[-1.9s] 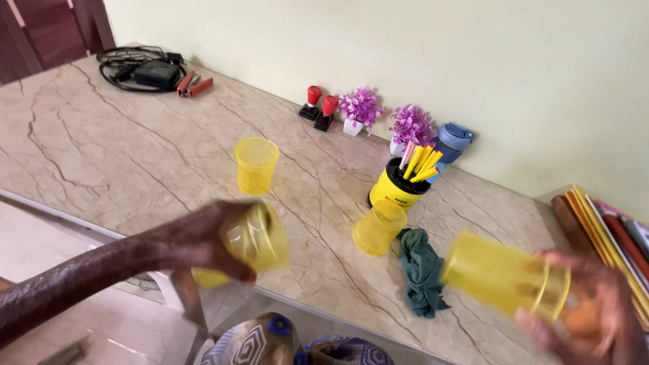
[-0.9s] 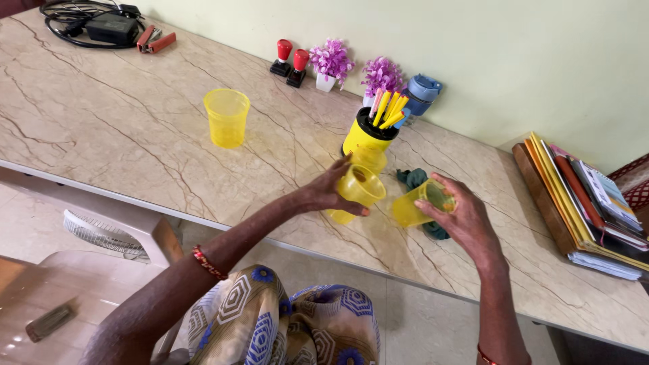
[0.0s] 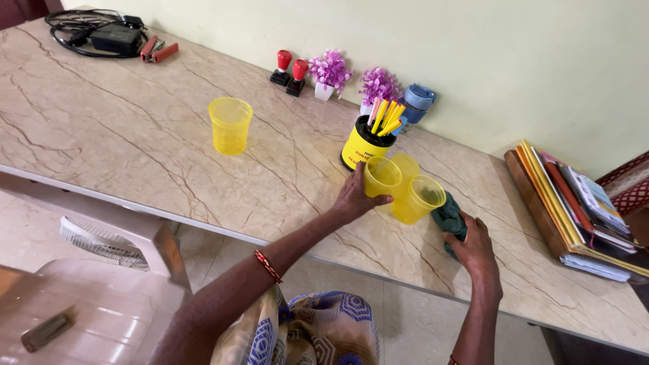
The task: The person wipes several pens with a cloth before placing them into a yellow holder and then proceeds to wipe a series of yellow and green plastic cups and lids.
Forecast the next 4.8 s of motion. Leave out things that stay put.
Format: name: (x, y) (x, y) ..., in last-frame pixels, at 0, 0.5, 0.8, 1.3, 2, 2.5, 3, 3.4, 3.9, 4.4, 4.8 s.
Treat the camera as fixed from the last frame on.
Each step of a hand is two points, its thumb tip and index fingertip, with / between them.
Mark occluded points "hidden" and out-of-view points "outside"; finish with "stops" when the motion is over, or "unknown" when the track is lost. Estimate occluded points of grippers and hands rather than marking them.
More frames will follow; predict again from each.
yellow plastic cup: (230, 126) (230, 126) (230, 126) (230, 126) (324, 161) (324, 169) (318, 156) (319, 137) (318, 131) (318, 125) (308, 123)
yellow plastic cup: (381, 178) (398, 182) (405, 187) stops
upside-down yellow plastic cup: (404, 170) (427, 169) stops
dark green cloth: (449, 220) (450, 215) (459, 222) (387, 217) (365, 189) (395, 135) (359, 128) (329, 156) (321, 135) (320, 129) (328, 129)
left hand: (392, 200)/(364, 161) (392, 198)/(363, 160) (276, 129)/(222, 102) (264, 134)/(219, 97) (324, 184)/(304, 140) (316, 189)/(315, 149) (323, 173)/(315, 137) (317, 111)/(324, 100) (325, 105)/(324, 111) (313, 101)/(313, 101) (287, 99)/(293, 103)
right hand: (445, 232)/(463, 212) (429, 212)/(467, 191) (454, 232)/(472, 225) (393, 234)/(401, 225) (360, 212)/(371, 199) (424, 133)/(435, 115) (387, 129)/(386, 120) (360, 154)/(348, 146) (325, 138)/(324, 127) (327, 140)/(322, 132) (345, 124)/(340, 123)

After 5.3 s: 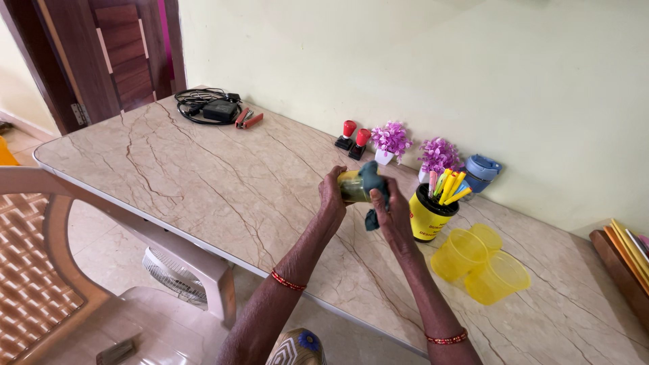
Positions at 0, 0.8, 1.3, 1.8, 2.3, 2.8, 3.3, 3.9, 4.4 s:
yellow plastic cup: (355, 187) (365, 199) (368, 198) (376, 192) (378, 196) (380, 210) (368, 218) (351, 209) (362, 204)
dark green cloth: (371, 188) (364, 201) (366, 200) (375, 195) (379, 204) (381, 217) (372, 221) (397, 206) (379, 206)
left hand: (342, 166)/(346, 173) (363, 171)/(362, 179) (369, 173)/(366, 177) (371, 168)/(367, 170) (381, 179)/(382, 179) (384, 184)/(385, 180) (385, 231)/(364, 221) (367, 201)/(372, 183) (360, 191)/(348, 199)
right hand: (376, 188)/(378, 182) (355, 218)/(357, 192) (357, 219)/(363, 190) (368, 213)/(369, 187) (367, 218)/(375, 195) (369, 217)/(371, 204) (360, 237)/(366, 226) (393, 212)/(399, 191) (357, 216)/(388, 182)

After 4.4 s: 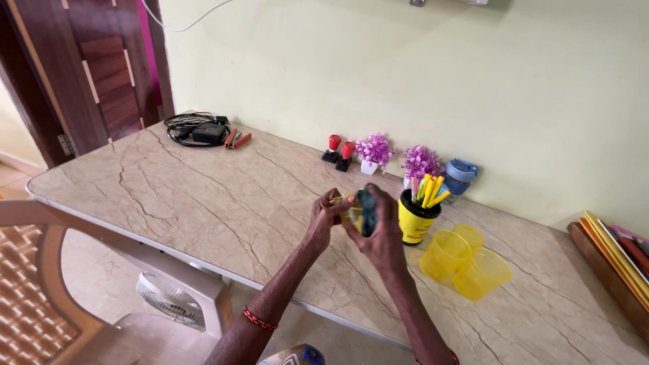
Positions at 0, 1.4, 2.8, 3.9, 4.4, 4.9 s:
yellow plastic cup: (352, 211) (356, 203) (353, 208) (377, 215) (367, 210) (376, 208)
dark green cloth: (366, 212) (395, 205) (356, 210) (374, 216) stops
left hand: (349, 198)/(338, 207) (375, 222)/(353, 185) (352, 185)/(351, 193) (374, 193)/(373, 199) (358, 184)/(362, 190) (364, 187)/(373, 187)
right hand: (347, 223)/(373, 188) (392, 210)/(403, 192) (355, 220)/(355, 207) (388, 215)/(377, 211) (400, 211)/(395, 216) (374, 219)/(376, 207)

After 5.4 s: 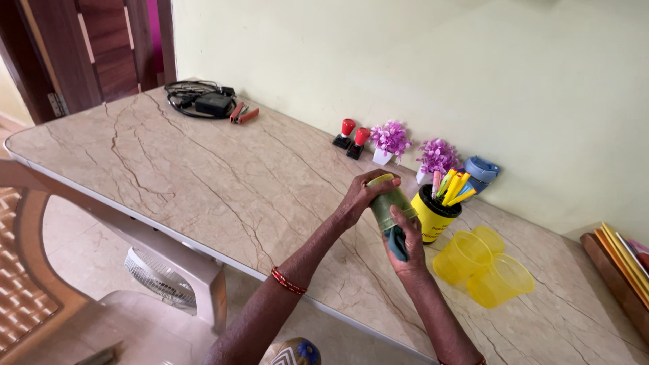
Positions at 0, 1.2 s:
dark green cloth: (393, 219) (379, 224)
right hand: (384, 215)/(386, 203) (361, 230)/(370, 216)

